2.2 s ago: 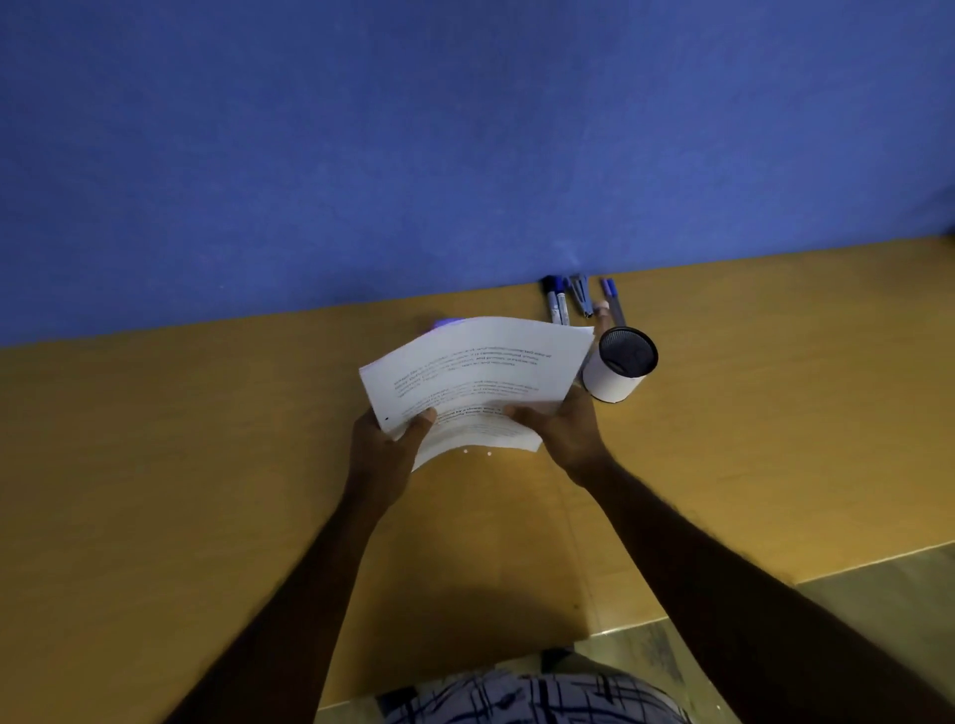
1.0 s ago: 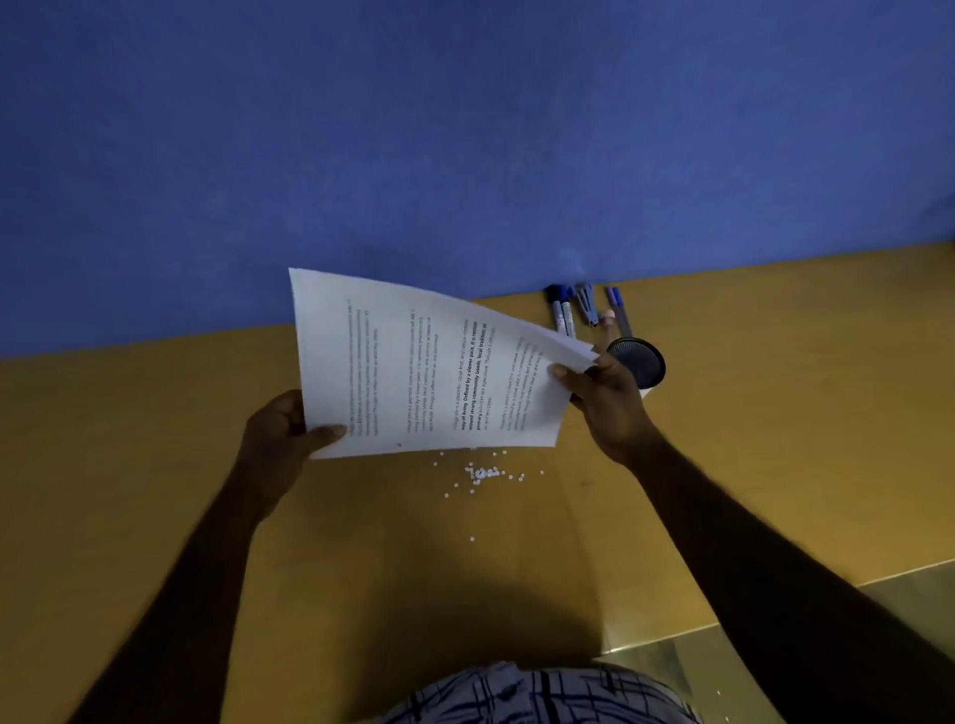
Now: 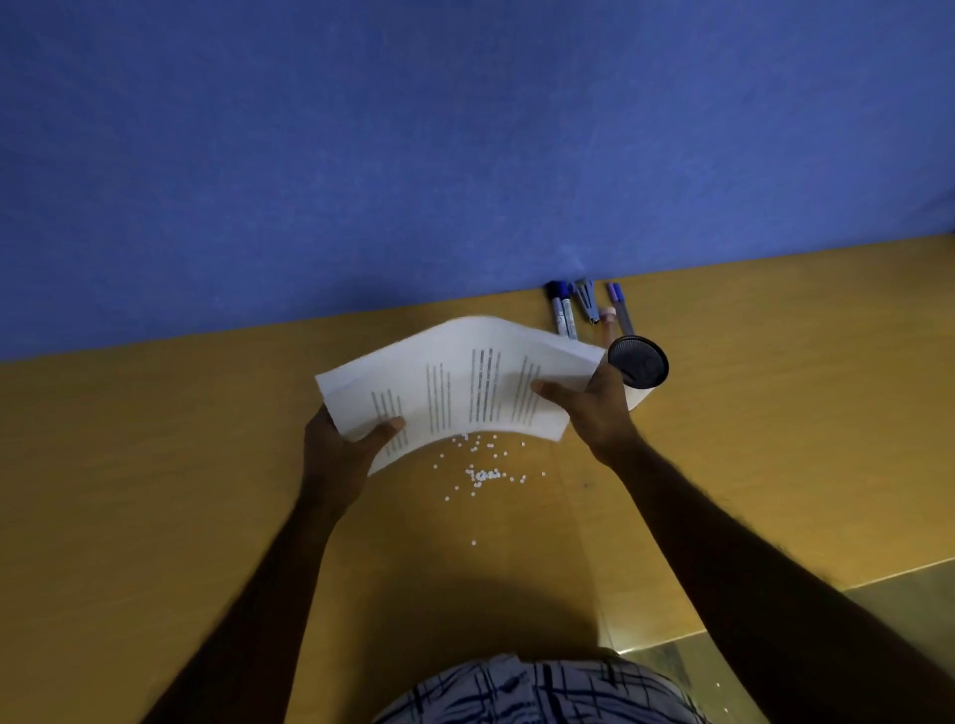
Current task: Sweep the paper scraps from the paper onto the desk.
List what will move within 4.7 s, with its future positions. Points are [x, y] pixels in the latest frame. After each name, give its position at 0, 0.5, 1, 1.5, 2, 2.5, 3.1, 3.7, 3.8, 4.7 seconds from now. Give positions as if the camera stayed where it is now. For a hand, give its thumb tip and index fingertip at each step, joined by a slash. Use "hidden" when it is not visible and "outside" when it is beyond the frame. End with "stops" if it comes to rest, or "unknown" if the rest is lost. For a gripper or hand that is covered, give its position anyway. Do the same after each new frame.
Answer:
stack of printed white paper: [464, 381] [469, 394] [466, 393] [497, 385] [493, 405] [413, 451] [325, 492] [311, 495] stops
left hand: [399, 421]/[377, 391] [402, 425]/[388, 406] [387, 405]/[365, 386] [432, 449]/[429, 453] [438, 453]/[440, 461] [338, 481]/[344, 481] [243, 517]/[248, 513] [226, 516]/[227, 514] [225, 514]/[220, 524] [379, 447]/[371, 427]
right hand: [536, 384]/[544, 356] [534, 386]/[541, 366] [549, 375]/[548, 360] [577, 413]/[577, 396] [558, 449]/[556, 431] [487, 457]/[479, 463] [384, 487]/[383, 491] [394, 482]/[404, 492] [410, 467]/[420, 472] [426, 409]/[444, 376]

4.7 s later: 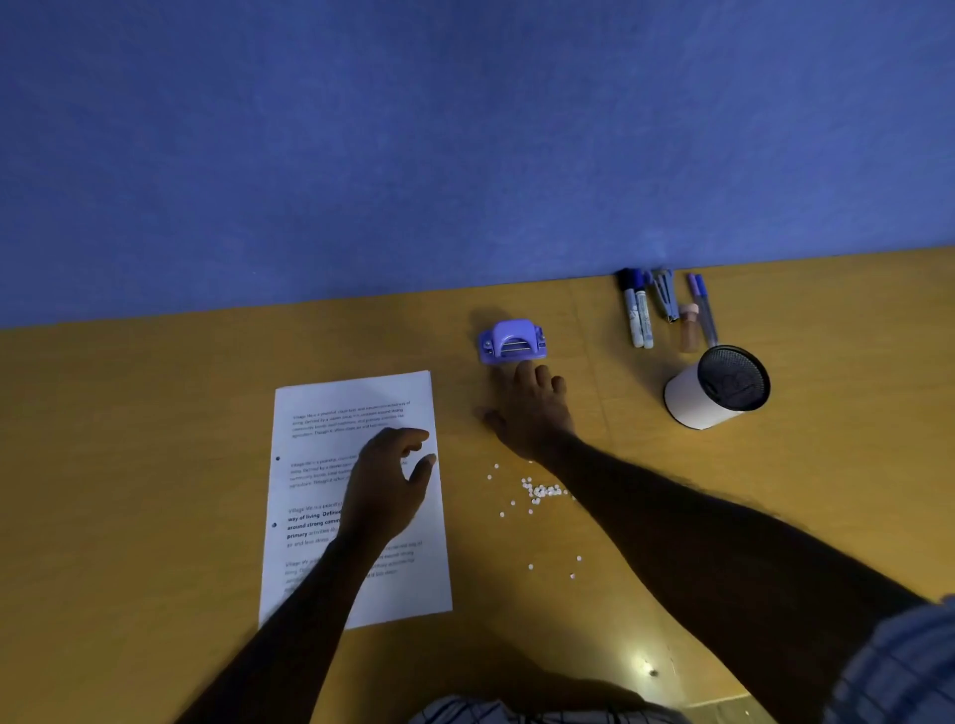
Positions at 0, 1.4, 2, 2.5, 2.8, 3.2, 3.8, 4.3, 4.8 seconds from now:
small white paper scraps: [537, 487] [533, 487] [547, 492] [546, 486] [533, 528] [552, 493] [567, 512] stops
left hand: [432, 456]/[424, 432] [528, 541]/[474, 459] [567, 566]/[528, 474] [523, 548]/[472, 468] [525, 539]/[478, 459] [532, 509]/[500, 429] [563, 568]/[536, 475] [542, 577]/[506, 472] [550, 557]/[508, 454]
right hand: [481, 411]/[502, 374] [543, 488]/[529, 438] [544, 517]/[547, 463] [540, 468]/[550, 404] [529, 532]/[515, 465] [596, 500]/[601, 444] [562, 539]/[584, 473] [572, 585]/[594, 483] [565, 558]/[567, 468]

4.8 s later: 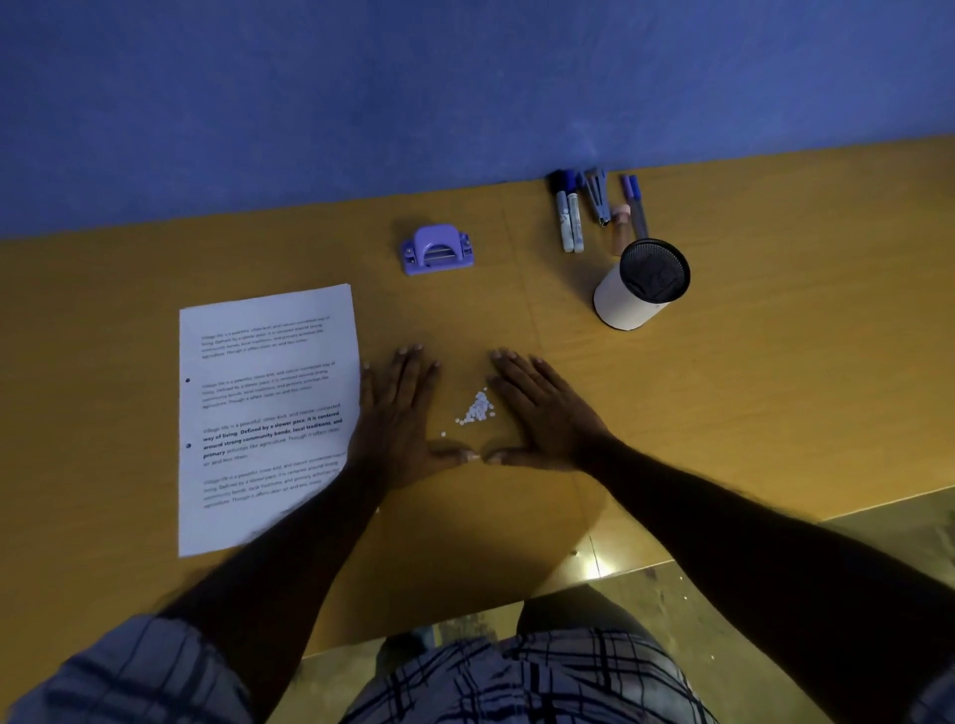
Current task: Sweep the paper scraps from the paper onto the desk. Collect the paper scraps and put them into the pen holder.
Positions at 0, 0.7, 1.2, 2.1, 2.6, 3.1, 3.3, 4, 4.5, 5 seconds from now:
small white paper scraps: [477, 408] [477, 410] [478, 410] [477, 413] [475, 417] [477, 419] [477, 419] [470, 425] [469, 421] [472, 415]
left hand: [473, 455]/[433, 362] [439, 422]/[394, 346] [456, 406]/[421, 342] [462, 410]/[420, 357] [435, 415]/[394, 367] [437, 426]/[404, 375] [444, 433]/[414, 380] [443, 438]/[423, 392] [457, 433]/[458, 405] [465, 422]/[462, 406]
right hand: [488, 456]/[493, 373] [499, 386]/[513, 334] [510, 397]/[533, 342] [491, 415]/[531, 357] [475, 401]/[510, 322] [474, 400]/[507, 318] [479, 401]/[520, 328] [501, 409]/[504, 382] [483, 418]/[475, 404] [472, 422]/[472, 411]

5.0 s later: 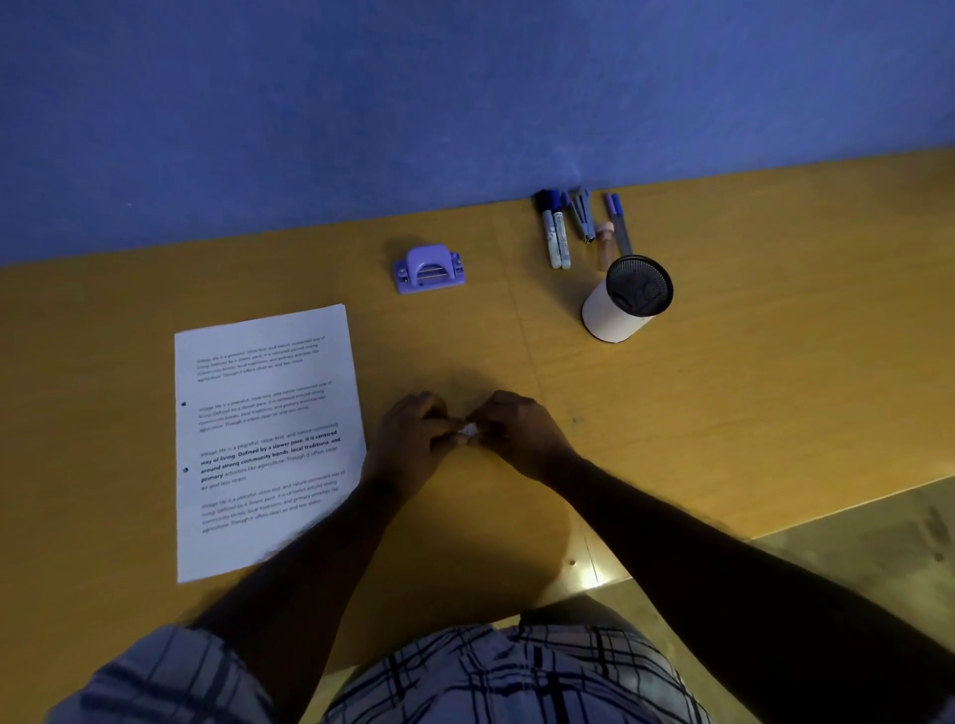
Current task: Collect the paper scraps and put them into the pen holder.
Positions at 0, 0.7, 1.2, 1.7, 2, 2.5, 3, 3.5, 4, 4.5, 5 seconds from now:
small white paper scraps: [469, 430] [475, 424] [480, 419] [528, 361] [596, 304] [649, 261] [641, 273] [474, 430] stops
left hand: [462, 437]/[458, 421] [462, 435]/[460, 429] [474, 413]/[476, 415] [523, 357]/[531, 363] [592, 300]/[601, 308] [649, 259]/[643, 264] [640, 254]/[642, 255] [642, 248]/[645, 257] [628, 256]/[644, 247] [591, 299]/[609, 270] [457, 398]/[464, 372]
right hand: [468, 437]/[468, 426] [474, 426]/[472, 425] [485, 417]/[484, 424] [544, 369]/[530, 372] [618, 313]/[605, 316] [664, 263]/[656, 266] [674, 264]/[654, 259] [672, 263]/[657, 255] [680, 282]/[666, 270] [649, 304]/[649, 278] [560, 397]/[553, 379]

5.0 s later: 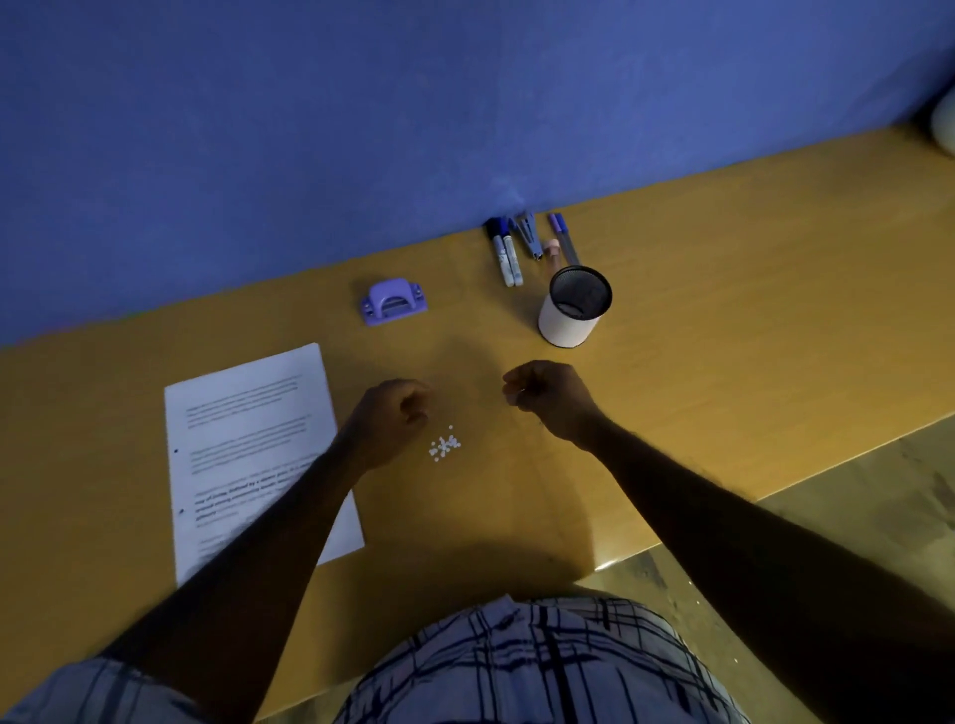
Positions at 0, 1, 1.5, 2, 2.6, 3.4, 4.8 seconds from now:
small white paper scraps: [445, 445] [442, 447] [444, 450] [445, 449] [444, 445] [447, 445] [580, 284]
left hand: [423, 415]/[428, 391] [423, 436]/[412, 432] [429, 443]/[411, 434] [429, 457]/[429, 431] [432, 447]/[431, 443] [436, 439]/[434, 443] [576, 256]/[577, 253]
right hand: [517, 402]/[509, 387] [447, 426]/[468, 401] [446, 433]/[465, 406] [452, 460]/[443, 437] [445, 442]/[442, 436] [451, 436]/[450, 439] [603, 264]/[589, 266]

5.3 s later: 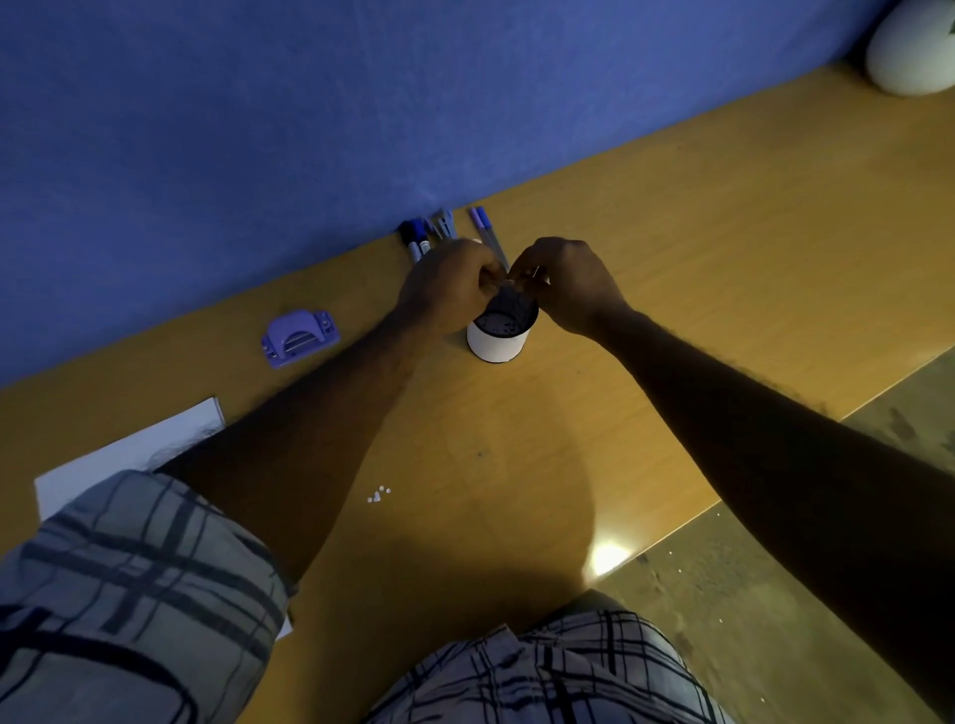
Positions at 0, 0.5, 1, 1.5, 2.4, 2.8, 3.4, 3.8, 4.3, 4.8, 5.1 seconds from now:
small white paper scraps: [379, 494] [379, 494] [379, 494] [379, 494] [379, 494] [379, 493] [379, 494] [378, 495] [378, 496] [455, 380] [500, 309]
left hand: [496, 277]/[500, 267] [490, 280]/[487, 281] [470, 305]/[474, 288] [415, 383]/[421, 359] [364, 503]/[366, 493] [363, 499]/[365, 486] [370, 491]/[370, 482] [370, 488]/[368, 480] [355, 477]/[355, 475] [445, 372]/[449, 364] [494, 299]/[492, 291]
right hand: [526, 279]/[515, 272] [526, 292]/[510, 280] [515, 302]/[504, 274] [473, 387]/[458, 356] [412, 503]/[402, 476] [394, 497]/[386, 473] [384, 493]/[379, 487] [384, 485]/[377, 479] [411, 468]/[405, 470] [457, 377]/[452, 393] [510, 313]/[506, 325]

